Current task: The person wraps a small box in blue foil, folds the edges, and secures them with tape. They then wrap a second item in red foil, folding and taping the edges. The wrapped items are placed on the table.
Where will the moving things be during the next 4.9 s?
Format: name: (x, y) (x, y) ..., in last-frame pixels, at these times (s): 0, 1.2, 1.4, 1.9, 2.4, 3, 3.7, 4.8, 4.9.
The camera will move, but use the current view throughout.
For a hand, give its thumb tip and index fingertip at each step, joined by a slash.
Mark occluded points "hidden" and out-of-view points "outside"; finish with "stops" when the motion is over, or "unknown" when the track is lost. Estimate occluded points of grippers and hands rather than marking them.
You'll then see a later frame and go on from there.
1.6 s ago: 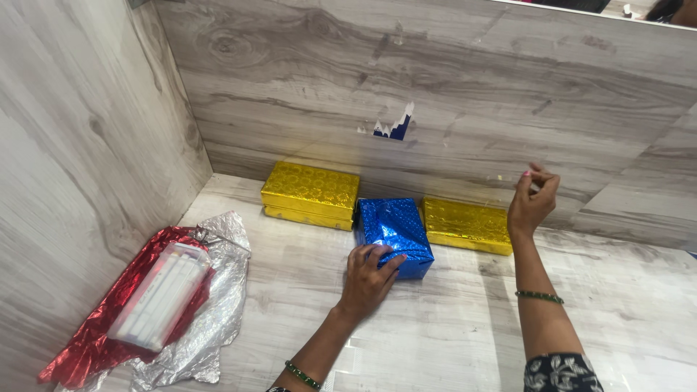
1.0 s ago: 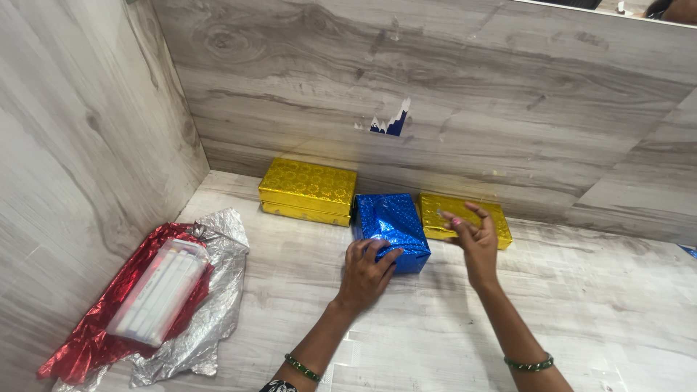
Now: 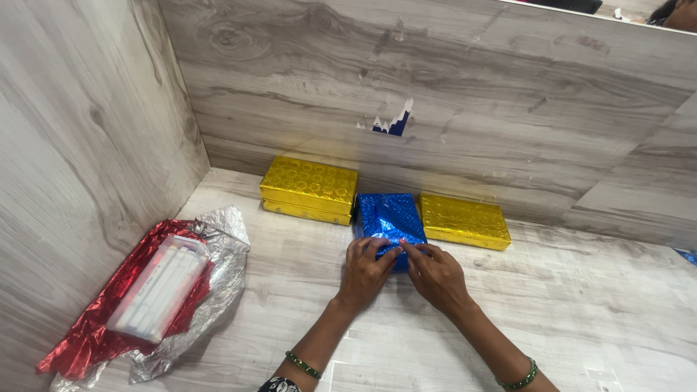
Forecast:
blue foil-wrapped box: (390, 228) (389, 229) (390, 229) (393, 230) (391, 231) (390, 235) (418, 246) (404, 256) (403, 255)
left hand: (395, 262)/(400, 248) (396, 262)/(401, 248) (395, 262)/(402, 248) (392, 255)/(375, 226) (396, 259)/(355, 222) (343, 231)/(361, 231) (360, 232)/(386, 266) (365, 272)/(362, 244) (365, 270)/(364, 242)
right hand: (407, 261)/(403, 239) (420, 244)/(406, 240) (424, 238)/(410, 227) (440, 230)/(430, 221) (444, 235)/(422, 230) (422, 259)/(427, 218) (454, 237)/(463, 226) (417, 289)/(444, 242) (418, 287)/(437, 245)

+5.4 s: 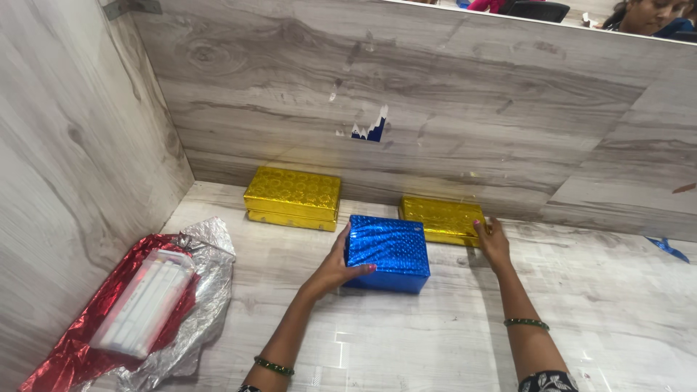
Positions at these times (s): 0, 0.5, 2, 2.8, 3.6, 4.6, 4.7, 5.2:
blue foil-wrapped box: (388, 254) (398, 276) (429, 224) (406, 212) stops
gold foil-wrapped box: (442, 220) (377, 219) (392, 283) (403, 263) (408, 264) stops
gold foil-wrapped box: (293, 191) (293, 191) (293, 191) (293, 191) (293, 191) (330, 177) (336, 176) (324, 200)
gold foil-wrapped box: (291, 218) (291, 218) (291, 218) (291, 218) (291, 218) (257, 199) (264, 201) (230, 204)
left hand: (377, 273)/(348, 222) (383, 298)/(353, 241) (389, 307)/(408, 288) (406, 285)/(419, 263) (283, 214)/(244, 185) (319, 214)/(270, 181) (324, 220)/(278, 185) (279, 223)/(248, 200)
right hand: (473, 219)/(490, 216) (414, 233)/(415, 216) (433, 250)/(427, 218) (413, 248)/(418, 220) (346, 261)/(350, 235) (364, 189)/(377, 186) (369, 189)/(384, 182) (351, 206)/(367, 200)

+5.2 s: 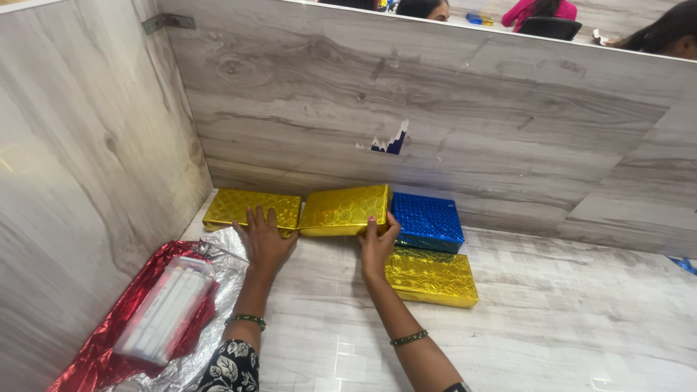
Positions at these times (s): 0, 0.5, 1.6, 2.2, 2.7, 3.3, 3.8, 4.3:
gold foil-wrapped box: (428, 278) (428, 278) (423, 278) (421, 276) (410, 282) (333, 257) (338, 261) (338, 261)
clear plastic marker case: (164, 310) (164, 310) (164, 310) (164, 310) (173, 322) (190, 338) (321, 380) (449, 329)
red and silver foil sheet: (183, 326) (183, 326) (183, 326) (183, 326) (176, 336) (190, 348) (326, 369) (451, 338)
left hand: (298, 231)/(268, 207) (276, 233)/(262, 209) (382, 283)/(369, 252) (273, 282)/(242, 248) (235, 309)/(227, 267) (234, 337)/(213, 283) outside/(359, 354) (458, 369)/(474, 330)
right hand: (371, 218)/(386, 212) (350, 250)/(359, 223) (417, 297)/(438, 267) (410, 300)/(429, 267) (402, 309)/(414, 273) (326, 288)/(335, 251) (376, 316)/(372, 301) (470, 294)/(470, 284)

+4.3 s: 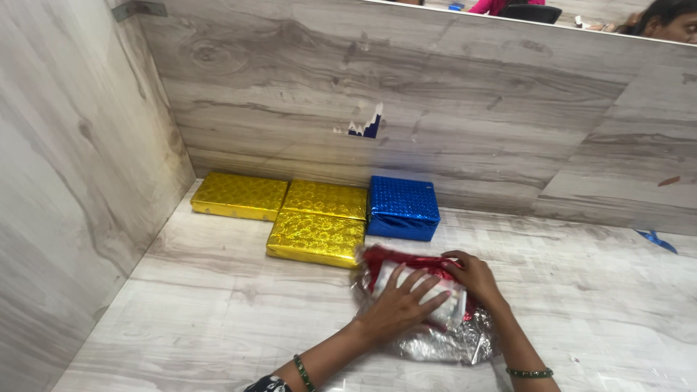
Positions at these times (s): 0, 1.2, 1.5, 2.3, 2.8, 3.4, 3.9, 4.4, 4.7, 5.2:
gold foil-wrapped box: (316, 238) (303, 247) (303, 250) (301, 253) (261, 231) (255, 225) (251, 232) stops
clear plastic marker case: (419, 295) (407, 275) (402, 274) (396, 270) (396, 267) (371, 262) (380, 266) (431, 230) (425, 241) (433, 234)
red and silver foil sheet: (425, 306) (422, 298) (418, 295) (415, 291) (412, 289) (385, 280) (386, 282) (388, 283) (401, 280) (408, 309)
left hand: (430, 332)/(443, 295) (337, 271)/(339, 255) (252, 197)/(230, 198) (288, 236)/(270, 221) (247, 216)/(229, 203) (306, 255)/(295, 219) (337, 296)/(339, 285) (347, 314)/(353, 279) (356, 300)/(357, 288) (342, 314)/(337, 305)
right hand: (444, 265)/(445, 256) (395, 280)/(403, 253) (392, 281)/(401, 253) (387, 280)/(395, 251) (386, 278)/(394, 249) (361, 270)/(364, 239) (402, 292)/(405, 249) (451, 265)/(460, 224) (448, 274)/(455, 231) (458, 267)/(461, 230)

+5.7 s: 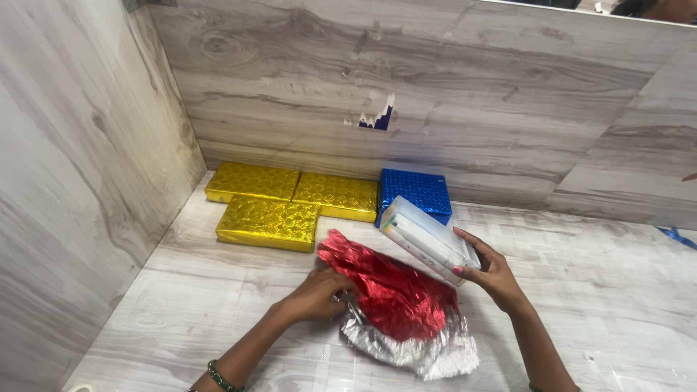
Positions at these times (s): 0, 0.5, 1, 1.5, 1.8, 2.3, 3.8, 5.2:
clear plastic marker case: (429, 240) (439, 228) (458, 225) (483, 213) (408, 257) (412, 293) (409, 312) (393, 286)
red and silver foil sheet: (400, 305) (383, 277) (341, 241) (380, 263) (372, 276) (370, 288) (362, 291) (386, 319)
left hand: (345, 308)/(355, 294) (341, 271)/(334, 239) (336, 228)/(330, 225) (302, 219)/(291, 213) (297, 235)/(297, 225) (371, 264)/(374, 261) (366, 298)/(351, 289) (336, 336)/(345, 255)
right hand: (453, 272)/(457, 232) (468, 267)/(471, 223) (490, 271)/(493, 216) (509, 261)/(518, 210) (433, 286)/(431, 237) (441, 312)/(427, 266) (432, 339)/(405, 279) (406, 316)/(390, 261)

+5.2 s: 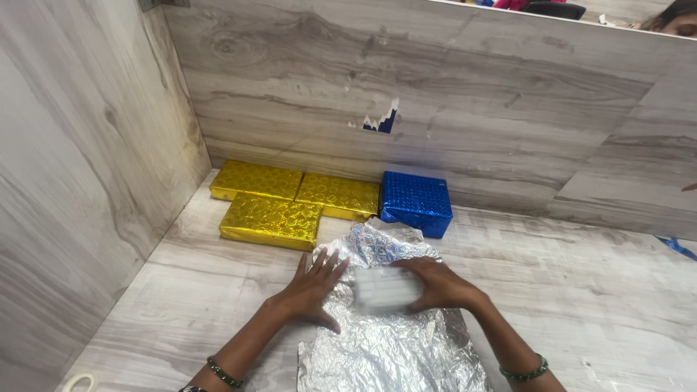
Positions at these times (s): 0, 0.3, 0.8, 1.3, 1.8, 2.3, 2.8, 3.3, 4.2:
clear plastic marker case: (394, 289) (374, 293) (380, 289) (386, 290) (380, 290) (386, 298) (386, 298) hidden hidden
red and silver foil sheet: (387, 321) (378, 322) (379, 323) (384, 322) (379, 324) (380, 323) (380, 319) (406, 311) (388, 317)
left hand: (337, 337)/(348, 257) (331, 334)/(335, 252) (329, 331)/(329, 265) (344, 284)/(339, 246) (333, 288)/(335, 265) (337, 260)/(339, 240) (357, 258)/(348, 242) (346, 271)/(350, 268) (347, 294)/(350, 287)
right hand: (407, 318)/(392, 264) (386, 319)/(372, 268) (396, 285)/(399, 249) (411, 249)/(425, 247) (381, 316)/(375, 272) (416, 248)/(430, 232) (427, 244)/(433, 250) (452, 280)/(444, 272) (389, 305)/(378, 253)

